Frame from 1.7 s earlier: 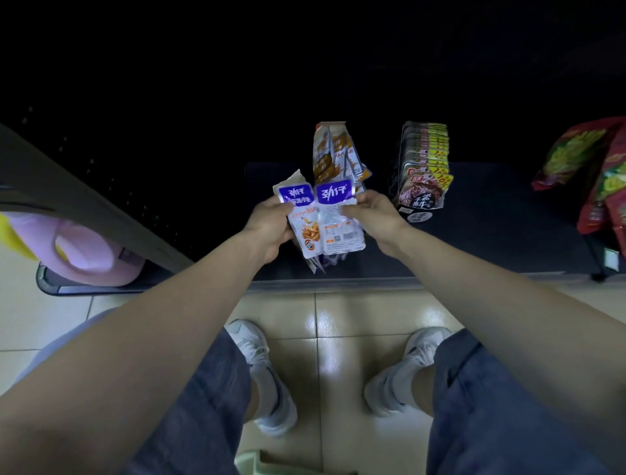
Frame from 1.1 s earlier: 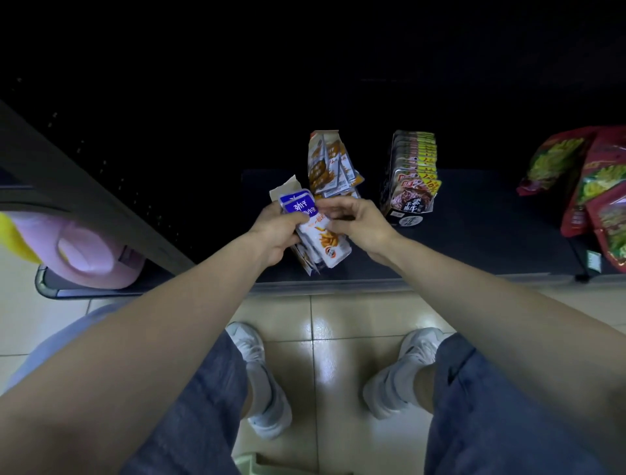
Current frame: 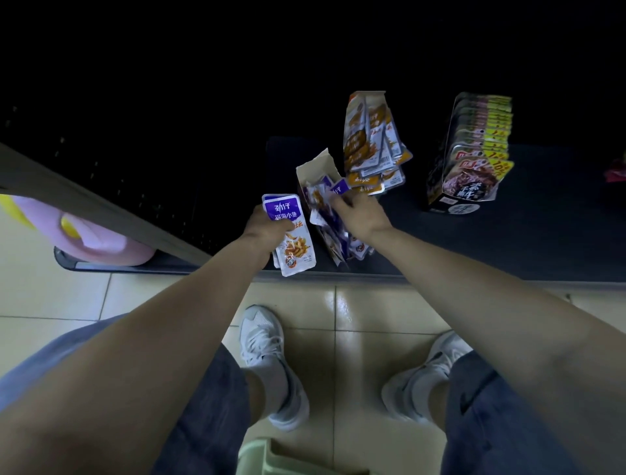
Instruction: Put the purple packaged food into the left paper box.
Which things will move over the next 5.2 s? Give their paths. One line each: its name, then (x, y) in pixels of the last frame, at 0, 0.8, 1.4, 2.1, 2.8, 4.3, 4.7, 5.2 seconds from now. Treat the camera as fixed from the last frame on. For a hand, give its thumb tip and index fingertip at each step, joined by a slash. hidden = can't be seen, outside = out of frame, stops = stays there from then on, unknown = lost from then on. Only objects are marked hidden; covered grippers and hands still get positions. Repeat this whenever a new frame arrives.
stack of purple and white snack packets: (290, 234) (296, 209) (325, 223) (326, 238) (334, 216) (322, 250) (332, 211) (320, 204)
bunch of purple and white snack packets: (335, 199) (376, 187) (369, 213) (372, 241) (383, 222) (397, 225) (399, 195) (382, 224)
left hand: (295, 225)/(287, 215) (299, 196)/(289, 185) (333, 208)/(310, 181) (346, 228)/(341, 187) (345, 199)/(341, 177) (344, 246)/(352, 214) (351, 202)/(332, 183) (327, 184)/(303, 163)
right hand: (330, 197)/(342, 216) (397, 161)/(394, 165) (375, 203)/(376, 195) (371, 229)/(365, 222) (385, 211)/(383, 197) (402, 212)/(398, 198) (405, 195)/(403, 191) (379, 215)/(374, 206)

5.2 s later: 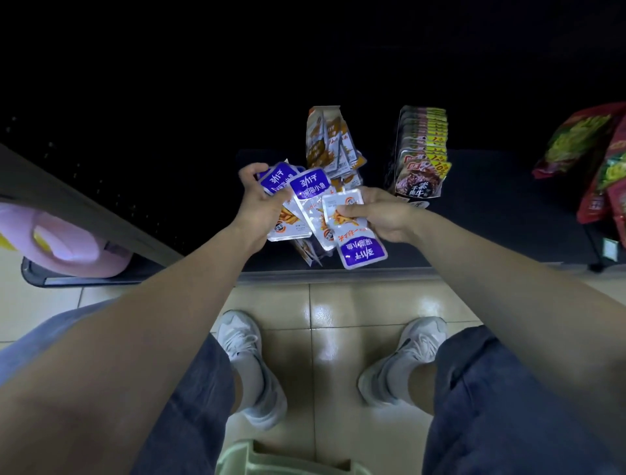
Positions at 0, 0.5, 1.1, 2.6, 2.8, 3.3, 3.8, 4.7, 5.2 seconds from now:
stack of purple and white snack packets: (284, 204) (293, 209) (291, 211) (301, 209) (315, 200) (342, 186) (353, 184) (323, 166) (324, 172)
bunch of purple and white snack packets: (339, 218) (339, 231) (332, 216) (307, 197) hidden hidden hidden hidden hidden
paper box of purple snack packets: (308, 235) (308, 235) (308, 235) (308, 235) (308, 235) (303, 213) (325, 223) stops
left hand: (289, 186)/(266, 168) (304, 197)/(277, 172) (291, 193)/(271, 173) (299, 197)/(272, 171) (314, 187)/(308, 182) (291, 203)/(281, 202) (305, 207)/(305, 200) (322, 185)/(310, 157) (316, 191)/(311, 168)
right hand: (337, 210)/(332, 203) (324, 210)/(320, 204) (328, 196)/(329, 194) (309, 212)/(301, 203) (309, 212)/(301, 203) (336, 195)/(334, 184) (347, 194)/(348, 180) (327, 187)/(330, 170) (328, 189)/(327, 178)

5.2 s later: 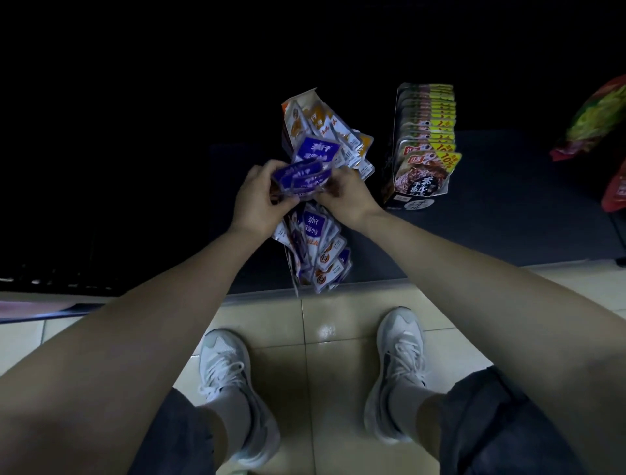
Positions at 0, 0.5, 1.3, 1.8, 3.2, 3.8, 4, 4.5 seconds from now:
stack of purple and white snack packets: (306, 173) (300, 183) (304, 185) (307, 189) (303, 194) (298, 191) (306, 184) (309, 190)
purple and white snack packet: (313, 234) (313, 234) (313, 234) (313, 234) (337, 226) (322, 194) (311, 197) (314, 198)
left hand: (298, 199)/(290, 170) (298, 199)/(283, 159) (301, 195)/(282, 158) (304, 195)/(302, 169) (292, 196)/(296, 180) (290, 186)/(291, 177) (307, 204)/(301, 189) (300, 196)/(296, 192)
right hand: (313, 194)/(311, 180) (314, 200)/(316, 181) (313, 188)/(315, 176) (322, 197)/(315, 174) (353, 201)/(356, 197) (336, 186)/(348, 183) (328, 198)/(340, 196) (324, 231)/(338, 233)

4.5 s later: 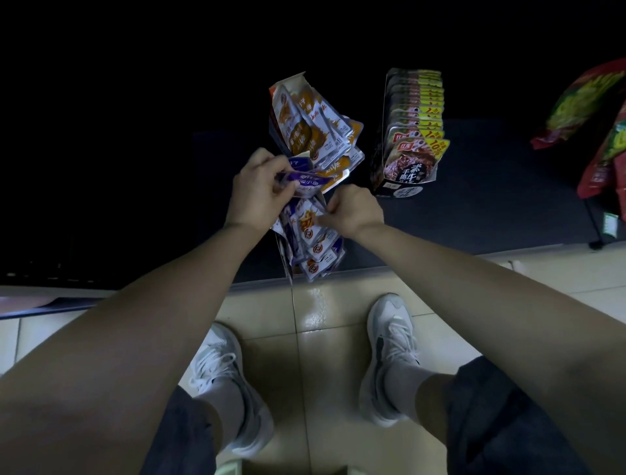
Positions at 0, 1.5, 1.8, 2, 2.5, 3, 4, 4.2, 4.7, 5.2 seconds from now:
pair of purple and white snack packets: (309, 221) (347, 181) (312, 180) (304, 179) (305, 181) (306, 183) (303, 175) (305, 175) (304, 177) (295, 176)
purple and white snack packet: hidden (314, 229) (314, 229) (314, 229) (314, 229) (313, 225) (340, 200) (330, 204) (322, 221) (326, 184)
left hand: (291, 183)/(287, 179) (285, 161)/(283, 161) (320, 173)/(294, 157) (300, 193)/(290, 162) (293, 182)/(280, 166) (300, 183)/(288, 172) (299, 177)/(288, 169) (294, 177)/(287, 172) stops
right hand: (316, 219)/(330, 220) (367, 197)/(367, 188) (335, 195)/(336, 190) (324, 199)/(324, 195) (319, 194)/(326, 190) (313, 242)/(324, 219) (357, 202)/(347, 191) (347, 213)/(345, 195) (327, 218)/(327, 195) (336, 197)/(334, 179)

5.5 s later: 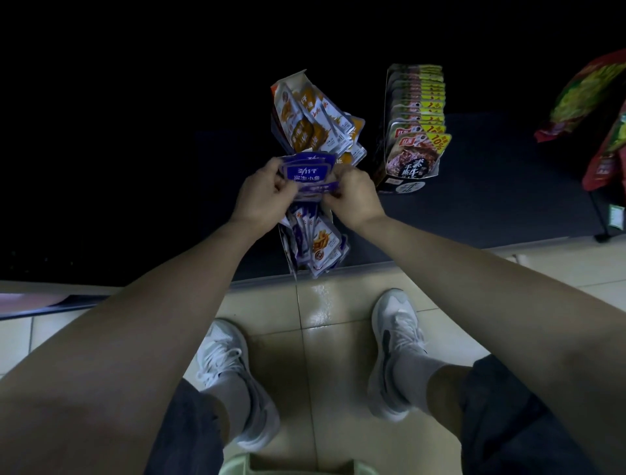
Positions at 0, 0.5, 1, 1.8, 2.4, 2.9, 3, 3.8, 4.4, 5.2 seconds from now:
stack of purple and white snack packets: (309, 164) (302, 170) (299, 172) (299, 173) (299, 174) (298, 174) (300, 172) (291, 177) (282, 167) (284, 166)
purple and white snack packet: (308, 179) (299, 186) (298, 189) (297, 190) (296, 190) (296, 191) (298, 188) hidden hidden hidden
small bunch of purple and white snack packets: (323, 243) (323, 243) (313, 235) (310, 230) (308, 232) (309, 225) (310, 225) (342, 198) (317, 186) (321, 186)
left hand: (292, 181)/(294, 174) (295, 186)/(283, 167) (294, 189)/(285, 170) (293, 190)/(285, 170) (293, 191)/(284, 172) (292, 191)/(285, 173) (293, 190)/(285, 171) (298, 194)/(275, 174) (290, 182)/(279, 181) (302, 200)/(292, 186)
right hand: (328, 196)/(328, 190) (326, 202)/(331, 204) (308, 229)/(321, 225) (303, 229)/(327, 211) (305, 234)/(314, 222) (308, 225)/(316, 226) (318, 222)/(325, 225) (356, 205)/(368, 206) (333, 194)/(340, 198) (318, 195)/(329, 181)

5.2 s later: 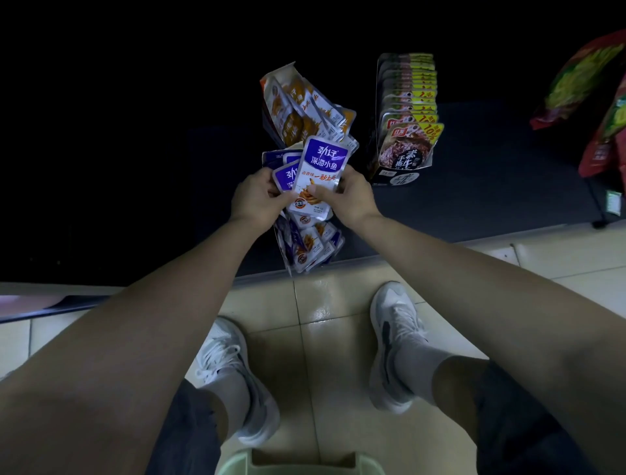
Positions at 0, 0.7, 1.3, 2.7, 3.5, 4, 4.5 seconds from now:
small bunch of purple and white snack packets: (313, 180) (319, 185) (310, 179) (296, 190) (302, 188) hidden hidden
purple and white snack packet: hidden hidden (310, 241) (310, 241) (333, 230) (309, 185) (298, 200)
left hand: (294, 195)/(284, 181) (289, 191)/(284, 186) (282, 192)/(280, 190) (301, 210)/(291, 176) (291, 196)/(286, 179) stops
right hand: (310, 189)/(321, 175) (326, 193)/(327, 184) (317, 187)/(322, 173) (307, 201)/(312, 202) (342, 226)/(346, 215) (324, 205)/(336, 195) (316, 212)/(330, 202)

